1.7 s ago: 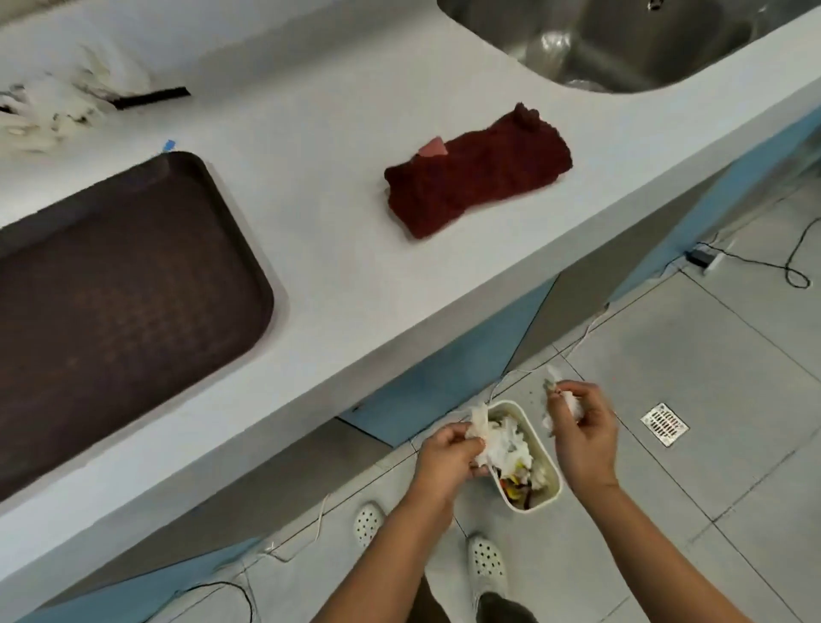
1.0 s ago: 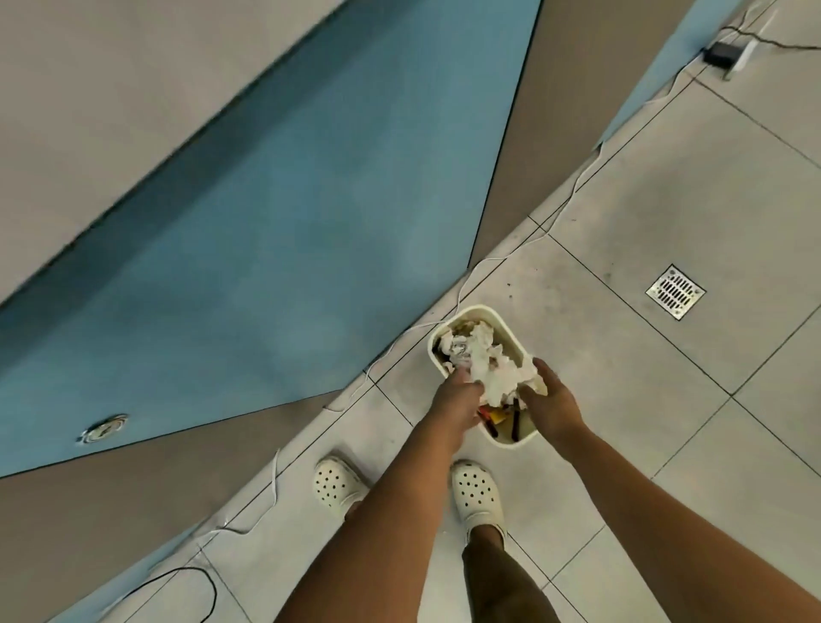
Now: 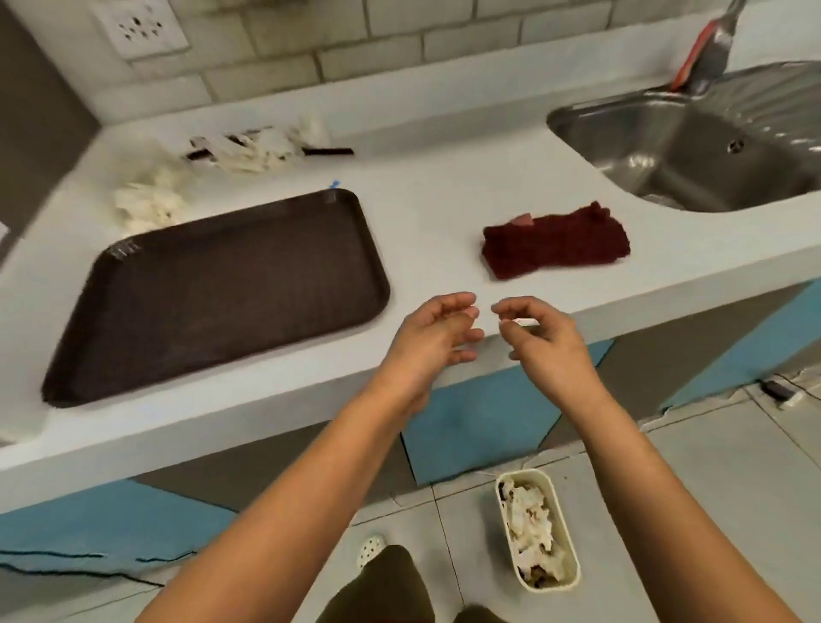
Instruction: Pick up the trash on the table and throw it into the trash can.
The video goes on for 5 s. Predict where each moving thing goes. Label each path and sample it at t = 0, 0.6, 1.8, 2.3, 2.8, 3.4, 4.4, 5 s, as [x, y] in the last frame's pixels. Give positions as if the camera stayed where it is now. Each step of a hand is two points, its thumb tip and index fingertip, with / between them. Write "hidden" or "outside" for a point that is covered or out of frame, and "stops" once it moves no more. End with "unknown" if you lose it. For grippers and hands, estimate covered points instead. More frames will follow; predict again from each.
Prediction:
white tissue with wooden stick: [235, 154] [235, 154] [235, 154] [242, 156] [227, 152] [215, 159] [199, 167] [192, 165]
stained white tissue: [272, 148] [272, 148] [272, 148] [272, 148] [272, 148] [272, 148] [245, 164] [247, 167]
left hand: [473, 315]/[480, 300] [172, 184]/[173, 170] [218, 148]/[220, 135] [222, 152]/[217, 135] [199, 144]/[200, 134] [190, 157]/[201, 162] [194, 173]/[207, 174] [187, 171]/[201, 163]
right hand: [502, 321]/[491, 311] [316, 184]/[302, 181] [336, 179]/[329, 177] [333, 167]/[319, 165] [321, 180]/[313, 171] [269, 148]/[268, 150] [258, 165]/[255, 170] [260, 171]/[252, 175]

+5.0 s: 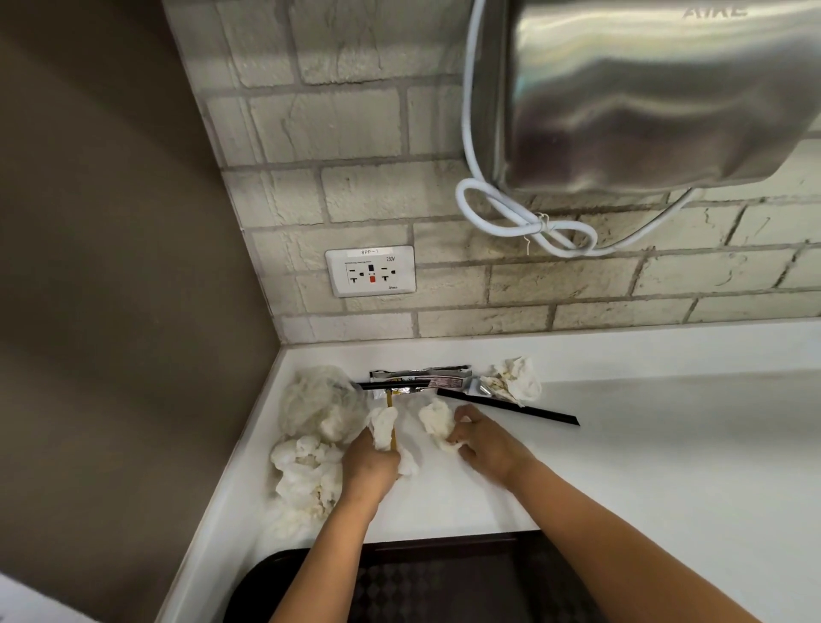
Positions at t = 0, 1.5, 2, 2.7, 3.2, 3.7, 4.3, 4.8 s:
white tissue with wooden stick: [386, 430] outside outside outside outside outside stops
stained white tissue: [439, 421] outside hidden outside outside outside outside outside
left hand: [387, 455]/[404, 440] outside unknown
right hand: [464, 444]/[447, 442] outside unknown

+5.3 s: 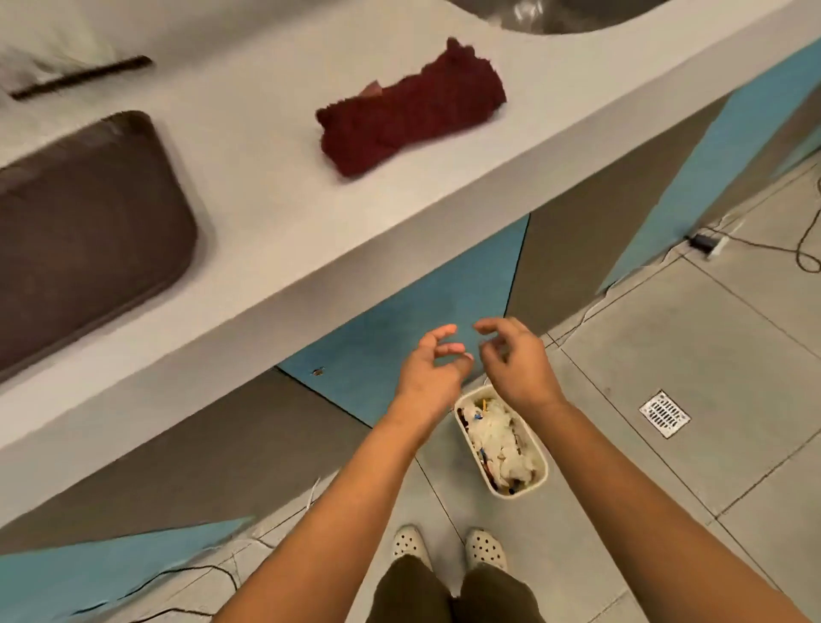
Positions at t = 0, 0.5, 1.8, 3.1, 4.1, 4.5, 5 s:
large crumpled white tissue: outside outside outside outside outside [437, 399] [490, 405]
thick black straw: [82, 77] [82, 77] [82, 77] outside [273, 80] [535, 349] [562, 463]
left hand: [464, 354]/[457, 322] [101, 211]/[100, 162] outside outside [36, 111]/outside [433, 408]/[421, 384] [486, 411]/[482, 396]
right hand: [483, 341]/[469, 323] [218, 185]/[180, 155] [68, 65]/[61, 66] [37, 44]/[10, 29] [353, 148]/[336, 144] [600, 402]/[582, 386] [580, 487]/[569, 471]

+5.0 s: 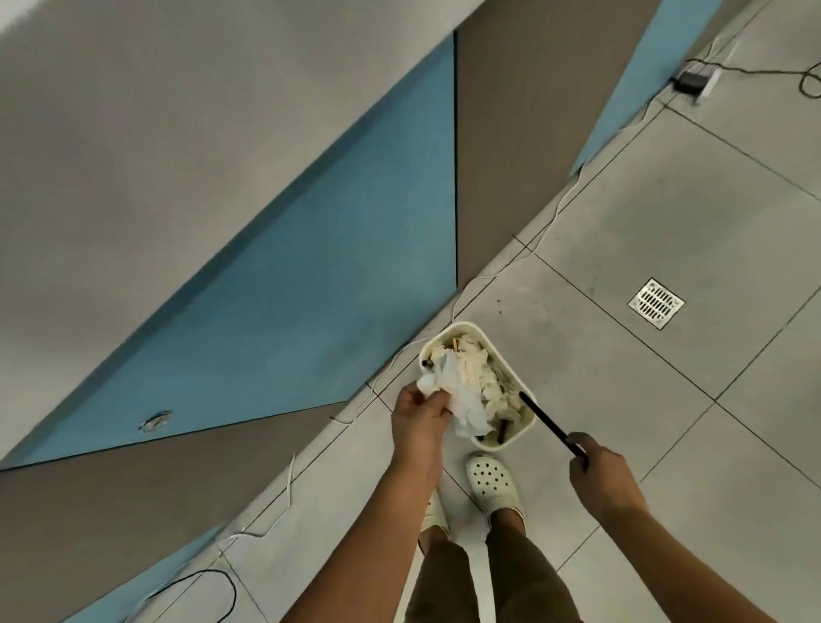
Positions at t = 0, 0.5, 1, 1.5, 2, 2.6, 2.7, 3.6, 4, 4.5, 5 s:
large crumpled white tissue: [454, 385] [464, 361] [459, 361] [470, 381] [470, 381] hidden hidden hidden hidden hidden hidden
thick black straw: [553, 426] [513, 395] [501, 388] [512, 405] [512, 405] hidden hidden hidden hidden hidden hidden
left hand: [450, 393]/[442, 375] [462, 362]/[455, 351] [460, 389]/[470, 373] [446, 377]/[456, 360] [323, 321]/[345, 242] unknown
right hand: [577, 456]/[562, 434] [515, 405]/[517, 402] [485, 398]/[492, 391] [518, 410]/[519, 395] [447, 221]/[420, 176] unknown

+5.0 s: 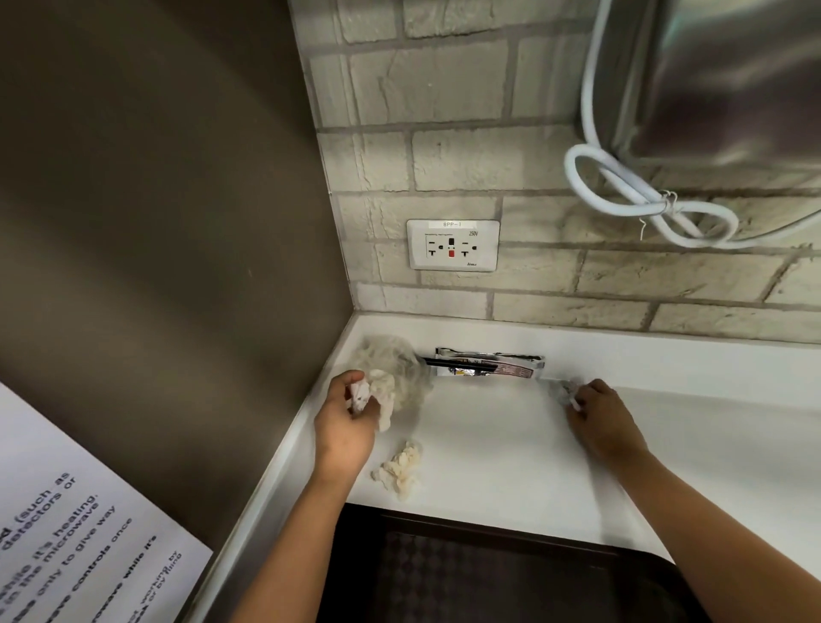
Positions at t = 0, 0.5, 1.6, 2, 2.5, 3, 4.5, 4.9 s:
crumpled off-white tissue: [373, 394] [413, 393] hidden outside outside outside hidden hidden
crumpled tissue with foil scrap: [570, 393] [630, 424] outside outside outside outside hidden hidden
left hand: [374, 399]/[366, 373] [409, 402]/[401, 372] unknown
right hand: [575, 412]/[580, 414] [642, 445]/[648, 445] unknown

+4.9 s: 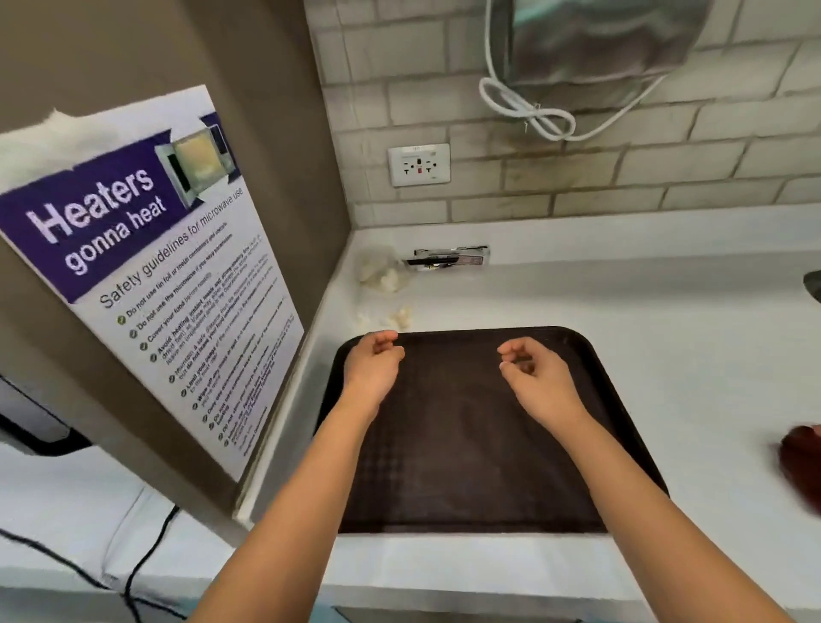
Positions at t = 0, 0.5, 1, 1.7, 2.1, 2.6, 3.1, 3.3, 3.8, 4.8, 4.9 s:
small stained tissue wad: [396, 319] [396, 319] [402, 314] [393, 302] [405, 312] [393, 292] [450, 257] [488, 278] [693, 448] outside outside
long printed foil wrapper: [452, 257] [452, 257] [452, 257] [446, 254] [454, 257] [493, 280] [529, 263] [576, 301] [769, 444] outside outside
left hand: [397, 347]/[398, 333] [395, 308]/[380, 297] [408, 320]/[389, 310] [383, 303]/[394, 305] [403, 306]/[405, 300] [387, 295]/[399, 287] [455, 269]/[462, 243] [497, 295]/[504, 264] [694, 461]/[710, 425] outside outside
right hand: [507, 363]/[497, 352] [509, 317]/[500, 309] [490, 292]/[482, 287] [465, 265]/[453, 246] [462, 261]/[466, 257] [503, 282]/[512, 292] [544, 269]/[541, 277] [591, 320]/[588, 310] [790, 472]/[797, 475] outside outside

